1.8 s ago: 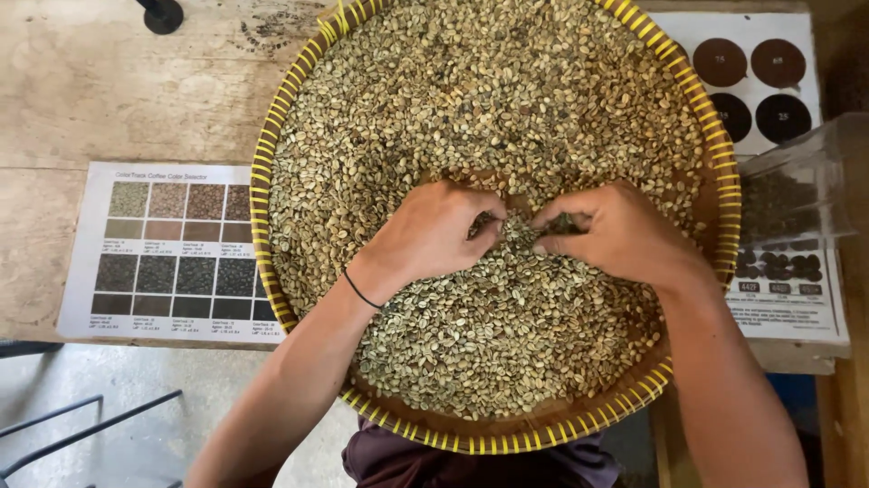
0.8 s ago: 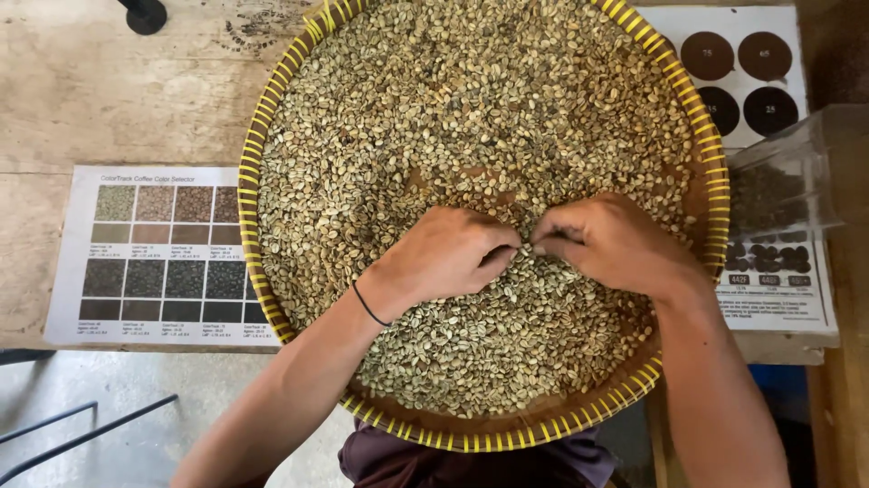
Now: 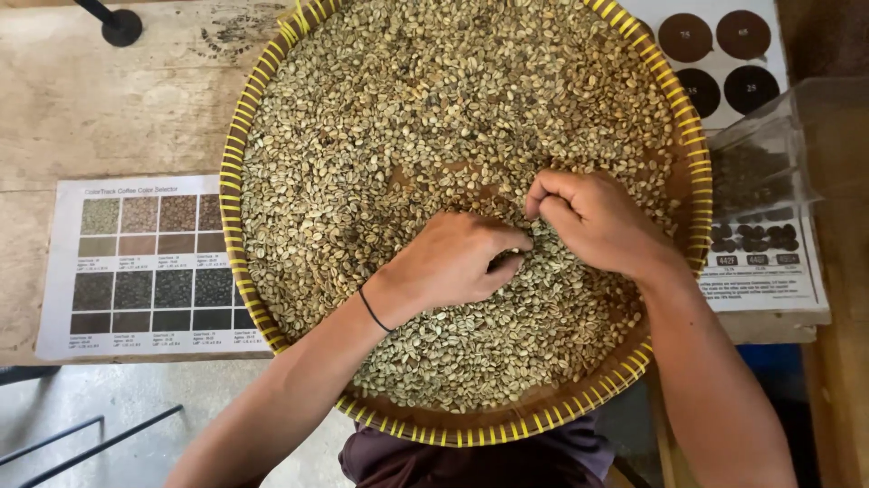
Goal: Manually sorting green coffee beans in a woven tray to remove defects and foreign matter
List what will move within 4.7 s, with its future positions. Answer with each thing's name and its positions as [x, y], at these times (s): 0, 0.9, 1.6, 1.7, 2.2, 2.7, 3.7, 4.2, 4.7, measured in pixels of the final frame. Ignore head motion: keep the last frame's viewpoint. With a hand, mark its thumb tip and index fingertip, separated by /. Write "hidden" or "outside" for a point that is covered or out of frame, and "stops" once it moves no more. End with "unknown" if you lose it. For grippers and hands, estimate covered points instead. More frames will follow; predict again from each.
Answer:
handful of dark defective coffee beans: hidden hidden hidden hidden hidden [458, 237] [463, 259] [450, 253] [401, 291]
left hand: [516, 263]/[525, 251] [400, 126]/[428, 146] [373, 130]/[403, 143] [368, 133]/[400, 149] [390, 205]/[398, 199] [395, 269]/[404, 256] [387, 284]/[390, 279] [350, 196]/[369, 210] [357, 166]/[379, 167]
right hand: [553, 208]/[538, 231] [491, 239]/[484, 234] [414, 282]/[397, 262] [382, 302]/[355, 270] [488, 176]/[470, 161] [448, 244]/[433, 241] [445, 268]/[434, 270] [427, 258]/[412, 251] [379, 289]/[365, 287]

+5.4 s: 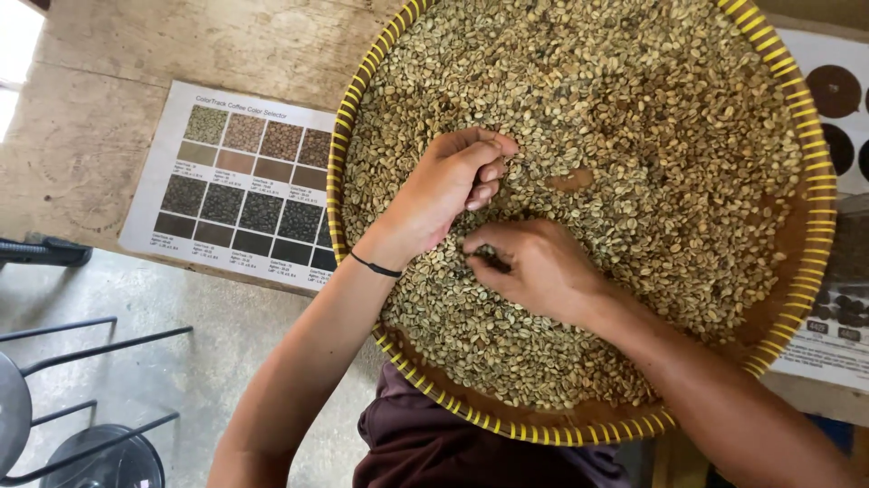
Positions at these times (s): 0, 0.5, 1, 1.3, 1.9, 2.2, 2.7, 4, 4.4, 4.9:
handful of dark defective coffee beans: [492, 258] [529, 242] [569, 226] [557, 233] hidden hidden hidden hidden hidden [675, 160]
left hand: [498, 147]/[516, 150] [509, 150]/[523, 157] [508, 144]/[525, 165] [516, 157]/[526, 176] [494, 175]/[498, 172] [488, 201]/[495, 195] [485, 198]/[492, 193] [528, 183]/[525, 177] [623, 211]/[607, 204] [704, 188]/[701, 180]
right hand: [479, 259]/[466, 249] [542, 245]/[536, 231] [554, 231]/[543, 228] [538, 226]/[532, 217] [636, 157]/[620, 149] [620, 172]/[597, 168] [577, 200]/[556, 193] [588, 164]/[563, 166] [615, 146]/[594, 174] [654, 147]/[639, 160]

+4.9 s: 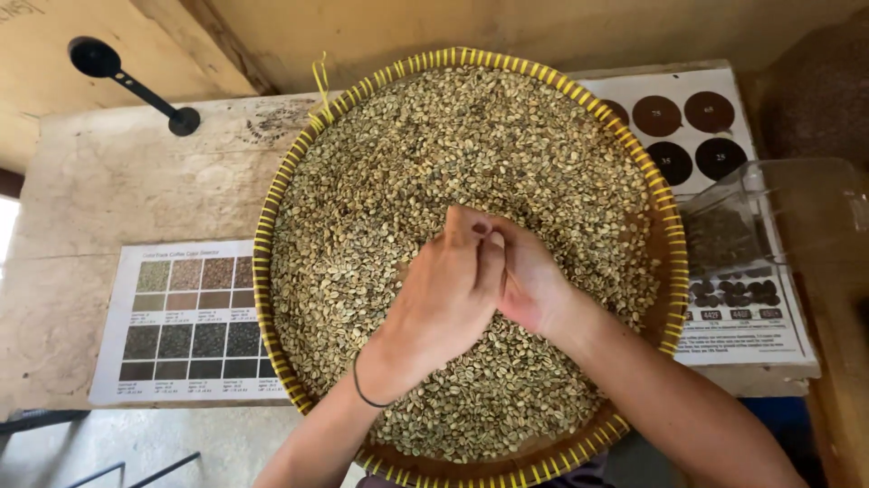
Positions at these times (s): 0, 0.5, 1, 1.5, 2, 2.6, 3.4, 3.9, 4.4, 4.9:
left hand: [488, 253]/[497, 242] [400, 267]/[378, 243] [385, 295]/[359, 249] [454, 215]/[433, 170] [460, 239]/[434, 186] [441, 226]/[425, 182] [442, 218]/[448, 174] [461, 237]/[478, 221] [492, 234]/[496, 225] [482, 230]/[479, 229]
right hand: [476, 217]/[463, 232] [470, 266]/[507, 307] [626, 193]/[591, 198] [640, 204]/[615, 202] [783, 179]/[786, 169] [525, 232]/[551, 194] [467, 362]/[431, 351] [514, 251]/[509, 243] [531, 240]/[525, 235] [574, 194]/[554, 188]

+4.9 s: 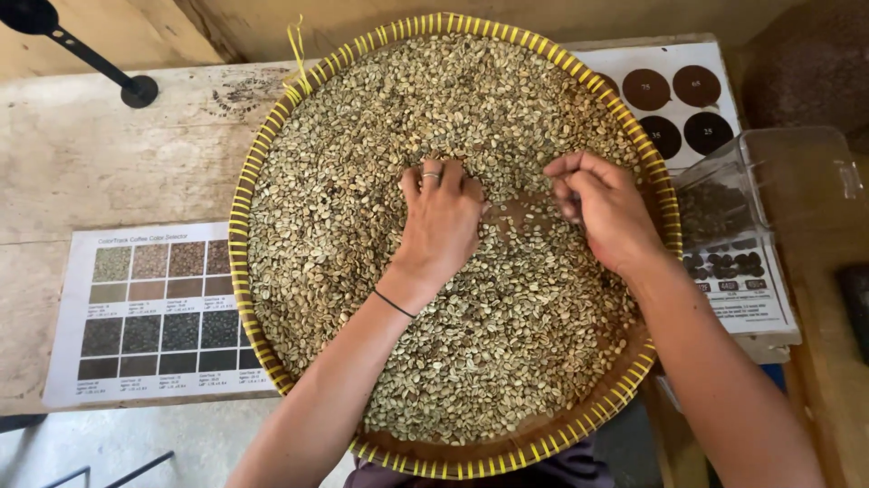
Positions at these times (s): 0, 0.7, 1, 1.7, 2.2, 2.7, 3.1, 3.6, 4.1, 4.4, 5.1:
left hand: [473, 216]/[469, 214] [428, 169]/[434, 170] [438, 184]/[454, 178] [460, 266]/[467, 261] [462, 267]/[466, 257] [464, 267]/[464, 262] [462, 238]/[466, 231] [439, 205]/[461, 214] [465, 248]/[476, 241] [472, 246]/[478, 240] [488, 289]/[497, 277]
right hand: [568, 178]/[547, 172] [518, 199]/[519, 190] [521, 196]/[527, 185] [509, 245]/[497, 262] [486, 263]/[481, 257] [489, 260]/[485, 259] [525, 238]/[510, 236] [499, 269]/[499, 263] [503, 255]/[498, 249] [522, 235]/[525, 230] [532, 220]/[519, 227]

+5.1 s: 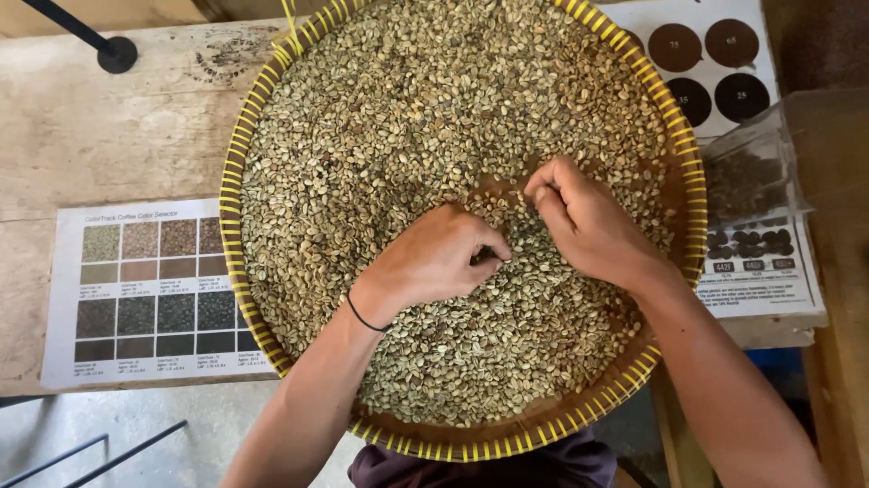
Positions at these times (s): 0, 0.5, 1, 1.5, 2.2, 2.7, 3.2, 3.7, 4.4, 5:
left hand: [498, 269]/[507, 256] [491, 263]/[498, 257] [470, 175]/[479, 194] [465, 179]/[484, 186] [504, 229]/[515, 221] [515, 248]/[521, 245] [499, 261]/[500, 263] [500, 259]/[500, 258] [489, 202]/[497, 213] [454, 171]/[477, 184]
right hand: [548, 195]/[533, 202] [540, 210]/[531, 223] [524, 222]/[518, 219] [528, 222]/[515, 220] [560, 181]/[556, 189] [563, 202]/[545, 200] [547, 226]/[540, 214] [532, 231]/[539, 221] [558, 210]/[549, 203] [493, 244]/[488, 248]

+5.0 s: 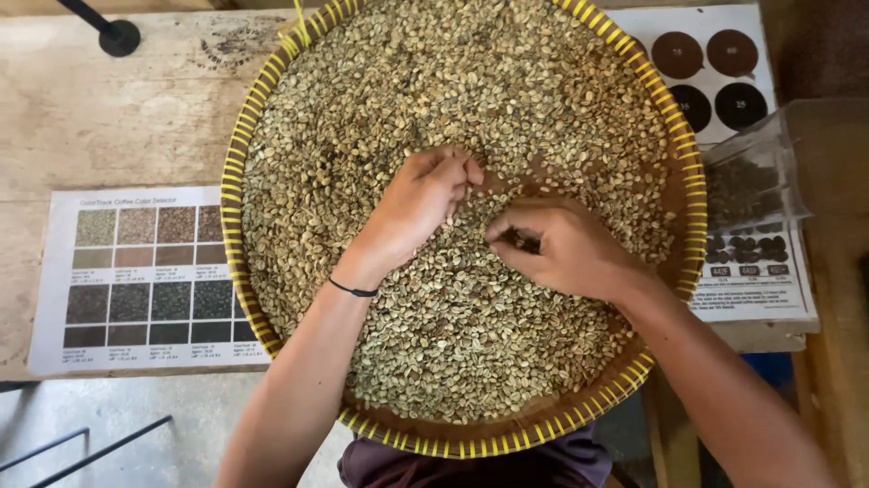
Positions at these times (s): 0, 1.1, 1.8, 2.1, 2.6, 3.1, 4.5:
left hand: [461, 166]/[484, 180] [444, 247]/[452, 239] [412, 145]/[427, 170] [409, 135]/[434, 154] [436, 150]/[455, 171] [458, 175]/[470, 171] [398, 112]/[414, 117]
right hand: [498, 240]/[493, 244] [531, 218]/[506, 221] [501, 161]/[477, 181] [476, 167]/[464, 159] [473, 181]/[466, 168] [505, 165]/[500, 167] [510, 167]/[495, 165]

